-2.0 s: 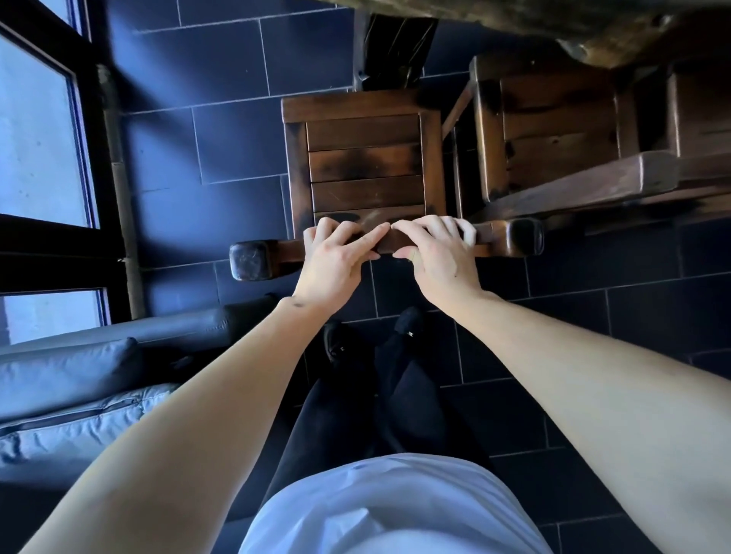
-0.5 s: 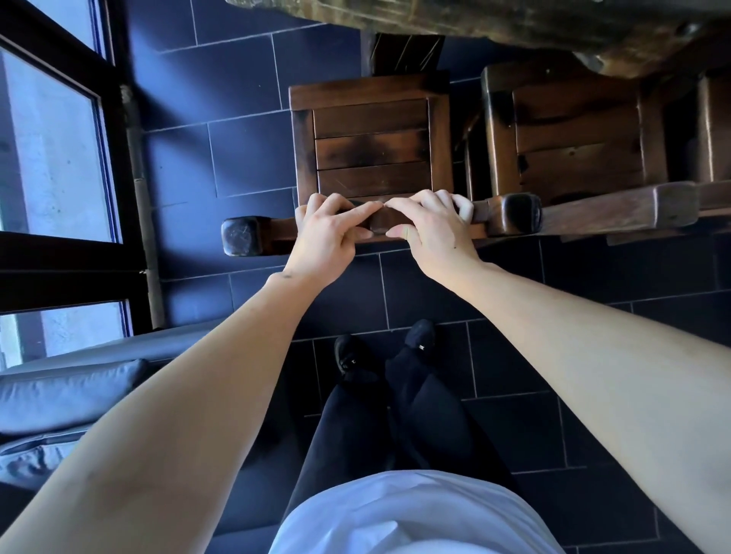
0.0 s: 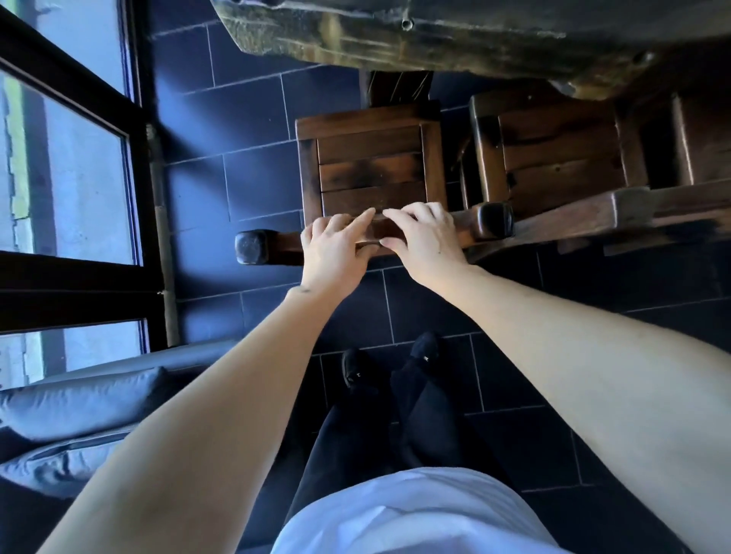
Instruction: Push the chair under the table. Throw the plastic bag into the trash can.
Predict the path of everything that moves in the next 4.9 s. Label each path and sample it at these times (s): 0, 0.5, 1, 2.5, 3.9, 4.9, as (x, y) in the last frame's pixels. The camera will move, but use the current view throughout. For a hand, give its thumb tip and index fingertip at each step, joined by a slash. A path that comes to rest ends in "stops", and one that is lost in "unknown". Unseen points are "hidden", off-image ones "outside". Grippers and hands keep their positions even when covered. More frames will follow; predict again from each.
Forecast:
dark wooden chair with slatted seat: (370, 188) (360, 240) (360, 240) hidden hidden hidden
left hand: (373, 242)/(370, 211) (493, 339)/(518, 291) outside outside outside outside
right hand: (384, 236)/(387, 209) (512, 338)/(554, 307) outside outside outside outside

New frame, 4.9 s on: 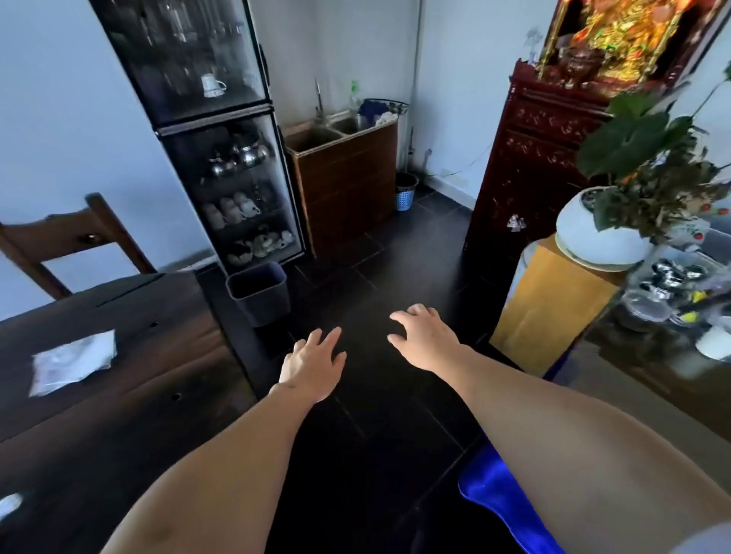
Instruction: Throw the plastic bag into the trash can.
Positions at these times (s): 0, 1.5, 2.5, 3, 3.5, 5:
left hand: (344, 351)/(336, 324) (213, 206)/(202, 202) (109, 205)/(87, 207) (57, 220)/(34, 226) (23, 222)/(1, 230) (48, 208)/(46, 221)
right hand: (391, 333)/(393, 311) (235, 187)/(234, 184) (124, 197)/(115, 198) (73, 204)/(61, 205) (23, 215)/(10, 219) (46, 217)/(38, 229)

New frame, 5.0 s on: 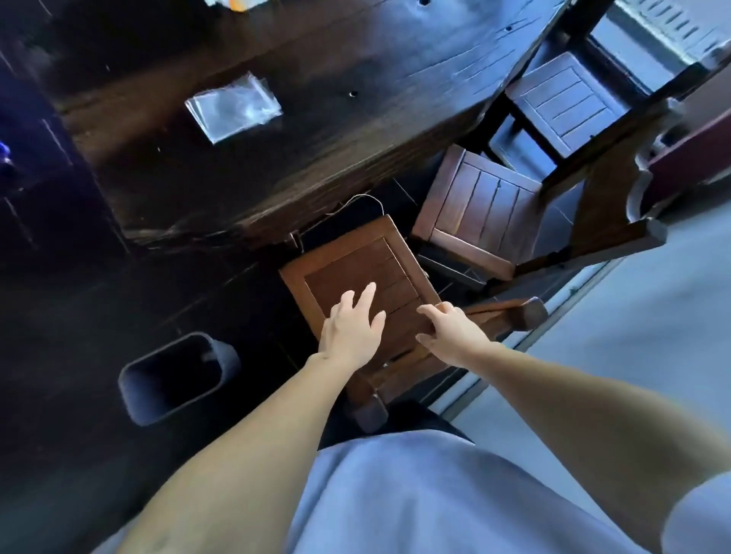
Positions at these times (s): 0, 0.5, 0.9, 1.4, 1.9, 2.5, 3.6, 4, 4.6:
brown wooden chair: (375, 306) (375, 306) (375, 306) (383, 308) (379, 303) (370, 289) (354, 273) (348, 284) (348, 284)
left hand: (380, 310)/(369, 281) (413, 350)/(391, 324) (432, 378)/(424, 344) (424, 375)/(423, 345) (418, 370)/(420, 340) (412, 344)/(411, 316) (400, 316)/(394, 289) (461, 256)/(451, 227) (574, 199)/(563, 175)
right hand: (417, 332)/(419, 307) (440, 368)/(419, 336) (450, 364)/(433, 341) (449, 364)/(434, 341) (447, 358)/(432, 336) (439, 329)/(423, 311) (423, 309)/(406, 288) (463, 264)/(452, 238) (591, 201)/(583, 179)

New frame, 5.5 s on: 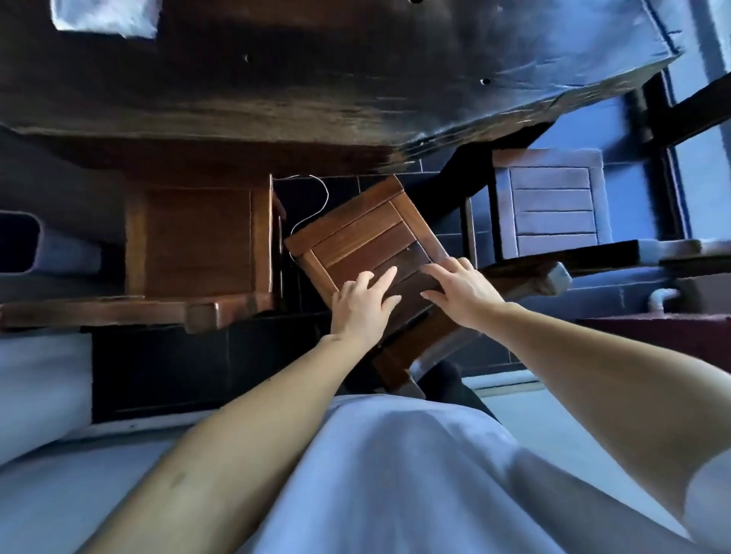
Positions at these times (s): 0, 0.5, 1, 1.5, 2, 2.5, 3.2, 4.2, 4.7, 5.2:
wooden chair with slatted seat: (388, 268) (388, 268) (388, 268) (393, 274) (393, 273) (392, 273) (375, 254) (368, 234) (354, 220) (354, 220)
left hand: (394, 295)/(389, 266) (446, 320)/(427, 298) (465, 345)/(447, 318) (460, 343)/(452, 317) (457, 341)/(452, 315) (449, 341)/(449, 314) (400, 321)/(406, 297) (367, 294)/(378, 267) (362, 271)/(358, 250) (260, 238)/(256, 220)
right hand: (423, 292)/(423, 267) (461, 321)/(444, 298) (475, 330)/(457, 310) (482, 327)/(463, 310) (481, 324)/(464, 308) (480, 320)/(466, 305) (435, 313)/(426, 295) (402, 291)/(396, 271) (392, 277)/(392, 268) (298, 251)/(305, 228)

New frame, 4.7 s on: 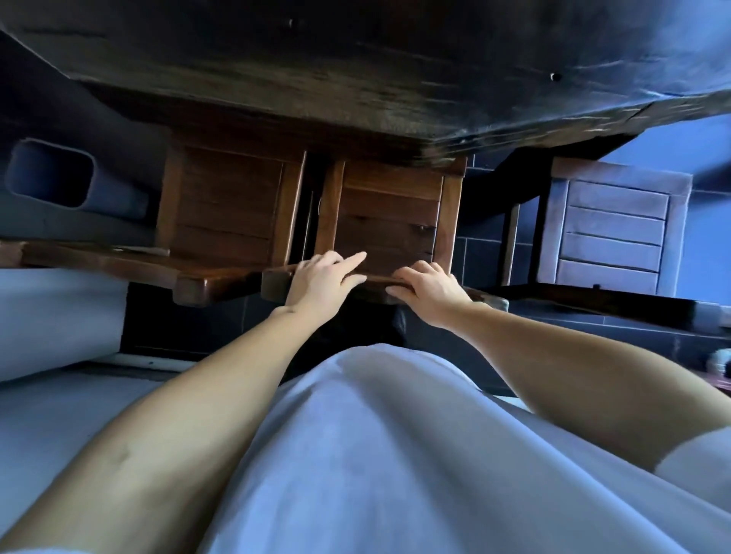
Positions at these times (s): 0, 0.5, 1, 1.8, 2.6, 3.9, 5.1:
left hand: (360, 274)/(361, 251) (253, 224)/(256, 202) (38, 230)/(38, 203) outside outside outside outside
right hand: (390, 287)/(395, 275) (293, 242)/(308, 219) (88, 216)/(110, 189) outside outside outside outside

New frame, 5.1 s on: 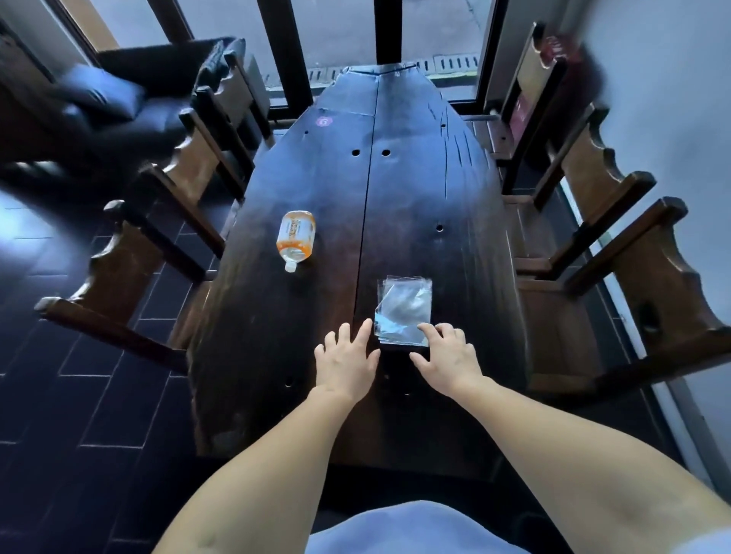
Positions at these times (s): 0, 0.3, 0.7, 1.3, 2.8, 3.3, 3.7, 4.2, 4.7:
clear plastic bag: (403, 310) (403, 310) (403, 310) (397, 308) (434, 380) (488, 521) outside outside outside
left hand: (375, 346)/(364, 316) (349, 338)/(344, 310) (366, 330)/(366, 298) (382, 313)/(378, 291) (415, 386)/(428, 349) (452, 509)/(488, 468) outside outside outside
right hand: (413, 350)/(423, 323) (381, 341)/(396, 318) (394, 335)/(407, 317) (405, 310)/(416, 297) (439, 392)/(458, 359) outside outside outside outside

